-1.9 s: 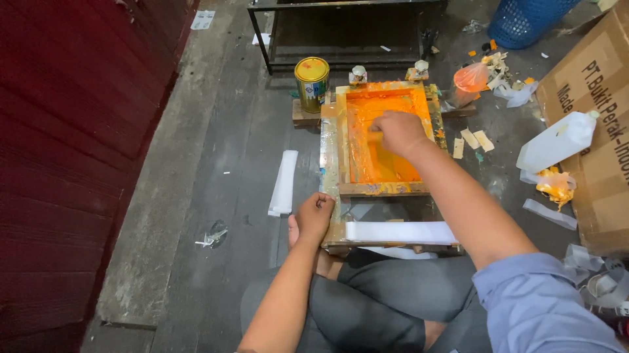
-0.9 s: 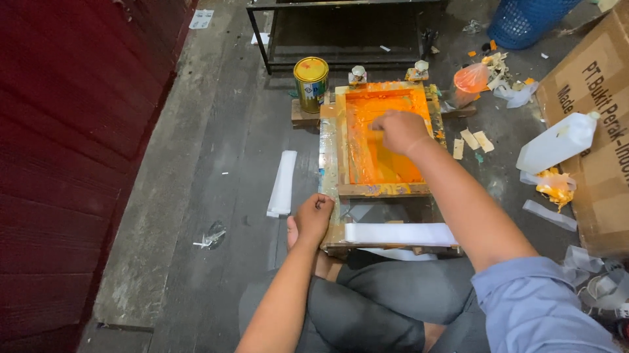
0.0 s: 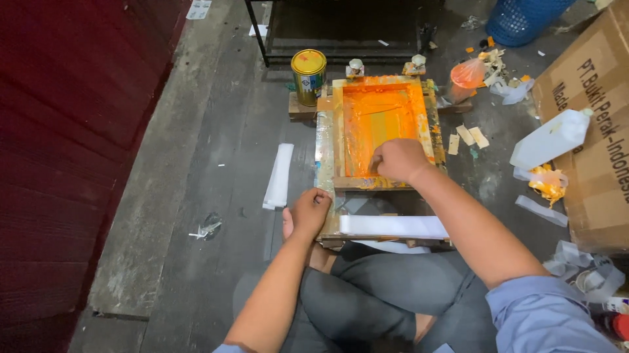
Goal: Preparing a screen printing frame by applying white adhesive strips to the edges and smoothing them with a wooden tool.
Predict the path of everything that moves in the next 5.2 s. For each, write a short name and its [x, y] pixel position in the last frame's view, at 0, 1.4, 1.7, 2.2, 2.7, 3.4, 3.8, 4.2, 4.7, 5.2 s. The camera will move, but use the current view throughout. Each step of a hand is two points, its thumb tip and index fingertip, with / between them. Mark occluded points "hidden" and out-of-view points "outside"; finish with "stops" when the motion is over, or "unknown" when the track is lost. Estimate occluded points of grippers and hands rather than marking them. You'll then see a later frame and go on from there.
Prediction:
wooden squeegee: [385, 170] [448, 153] [442, 166] [438, 170] [460, 153] [501, 116] [500, 120] [500, 122] [503, 123] [498, 143]
wooden printing screen with orange ink: [382, 132] [382, 132] [382, 132] [384, 131] [388, 125] [399, 106] [399, 109] [401, 109] [404, 109] [406, 116]
translucent white strip: hidden hidden hidden hidden [390, 185] [390, 164] [376, 169] [376, 168] [391, 183] [400, 204]
left hand: [329, 199]/[328, 199] [325, 196]/[328, 196] [326, 195]/[327, 195] [325, 196]/[326, 196] [328, 198]/[327, 197] [393, 184]/[366, 171] [360, 190]/[349, 184] [351, 188]/[348, 185] [371, 208]/[369, 199] [361, 234]/[363, 221]
right hand: [387, 165]/[379, 165] [450, 160]/[432, 147] [433, 181]/[423, 163] [418, 191]/[419, 167] [424, 178]/[426, 162] [435, 145]/[439, 132] [434, 148]/[437, 137] [433, 148]/[436, 136] [432, 150]/[436, 138] [435, 165]/[440, 141]

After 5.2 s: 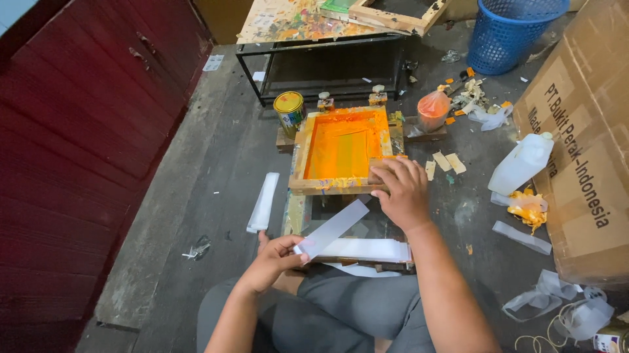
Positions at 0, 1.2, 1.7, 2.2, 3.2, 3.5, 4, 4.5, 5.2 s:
wooden squeegee: [384, 169] [389, 192] stops
translucent white strip: [332, 228] [325, 194] [332, 191] [340, 196] [349, 212] [348, 210] [321, 209] [274, 196] [255, 200]
left hand: [305, 258]/[309, 246] [316, 225]/[316, 218] [332, 224]/[329, 217] [335, 244]/[330, 238] [335, 259]/[332, 252] [327, 256]/[328, 249] [288, 240]/[288, 235] [253, 221]/[255, 217] [257, 226]/[258, 219]
right hand: [377, 192]/[374, 169] [351, 202]/[355, 181] [328, 215]/[331, 213] [339, 202]/[342, 205] [370, 184]/[367, 180] [371, 184]/[368, 180] [352, 194]/[353, 194] [304, 187]/[306, 185] [270, 182]/[267, 178]

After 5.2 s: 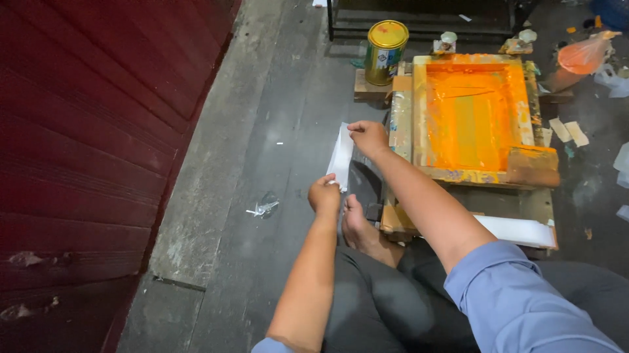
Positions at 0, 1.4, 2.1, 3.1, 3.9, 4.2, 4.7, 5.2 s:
translucent white strip: [341, 156] [363, 154] hidden hidden hidden hidden hidden hidden
translucent white strip: hidden hidden hidden [486, 224] [499, 221] [484, 217] [486, 170] [465, 162]
left hand: [335, 185]/[334, 176] [369, 174]/[349, 159] [463, 234]/[466, 216] [468, 231]/[476, 213] [463, 227]/[458, 190] [436, 209]/[432, 187] [438, 207]/[429, 192] [435, 209]/[425, 203]
right hand: [355, 134]/[350, 128] [461, 209]/[451, 198] [504, 233]/[495, 212] [504, 232]/[504, 217] [513, 212]/[505, 211] [510, 206]/[500, 202] [546, 165]/[542, 143] [459, 209]/[464, 181]

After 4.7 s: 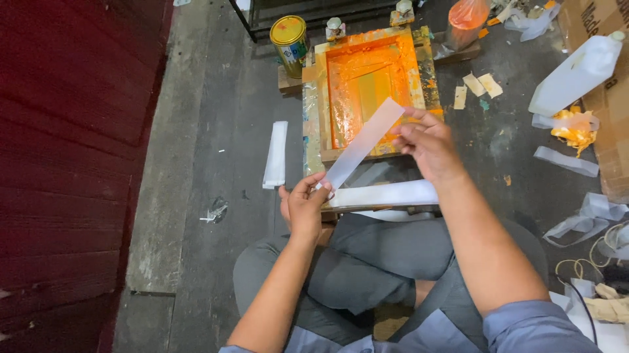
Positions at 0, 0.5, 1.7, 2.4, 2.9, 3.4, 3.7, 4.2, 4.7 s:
translucent white strip: [361, 144] [344, 141] [374, 151] [374, 148] [376, 153] [371, 146] [367, 142] [348, 141] [365, 149]
left hand: [327, 185]/[321, 174] [330, 188]/[323, 183] [348, 199]/[342, 193] [345, 196]/[341, 192] [344, 194]/[344, 191] [349, 198]/[340, 190] [348, 194]/[343, 186] [337, 188]/[331, 181] [347, 201]/[346, 183]
right hand: [404, 130]/[405, 110] [341, 184]/[344, 158] [395, 129]/[401, 119] [403, 124]/[406, 120] [408, 120]/[410, 110] [407, 121]/[391, 118] [379, 141]/[380, 125] [342, 181]/[342, 159] [380, 140]/[384, 123]

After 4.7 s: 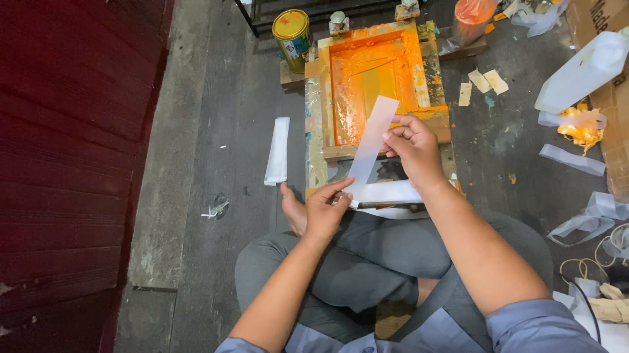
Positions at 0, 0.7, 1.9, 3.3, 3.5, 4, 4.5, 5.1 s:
wooden squeegee: [431, 123] [421, 122] [442, 36] [447, 42] [446, 43] [446, 45] [444, 50] [418, 116]
wooden printing screen with orange ink: [376, 90] [375, 90] [370, 49] [372, 54] [371, 55] [372, 55] [372, 57] [370, 88]
translucent white strip: [371, 145] [365, 152] [376, 154] [378, 124] [377, 125] [378, 125] [376, 127] [372, 155]
left hand: [352, 198]/[351, 179] [351, 197]/[356, 184] [365, 198]/[371, 184] [381, 158]/[374, 139] [378, 159]/[374, 142] [377, 162]/[381, 156] [373, 158]/[373, 148] [323, 160]/[317, 149]
right hand: [386, 135]/[390, 119] [403, 157]/[400, 125] [403, 75]/[416, 48] [405, 83]/[413, 70] [404, 84]/[415, 69] [405, 85]/[417, 71] [407, 92]/[420, 74] [406, 147]/[409, 113]

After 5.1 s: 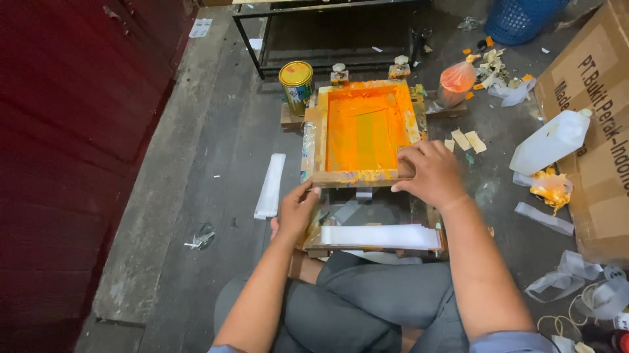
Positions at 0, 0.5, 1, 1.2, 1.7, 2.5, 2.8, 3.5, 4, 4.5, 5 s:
wooden squeegee: [410, 162] [407, 178] [371, 134] [365, 134] [369, 178] [369, 173] [364, 163] [363, 160] [357, 142] [364, 159] [361, 148]
left hand: [318, 193]/[313, 182] [324, 197]/[321, 191] stops
right hand: [396, 188]/[401, 158] [402, 203]/[398, 171] [370, 127]/[363, 122] [355, 140]/[353, 134] [363, 177]/[358, 171] [372, 174]/[362, 174] [367, 163]/[359, 165] [368, 165]/[362, 165] [362, 144]/[352, 140] [368, 164]/[359, 160] [366, 149]/[356, 146]

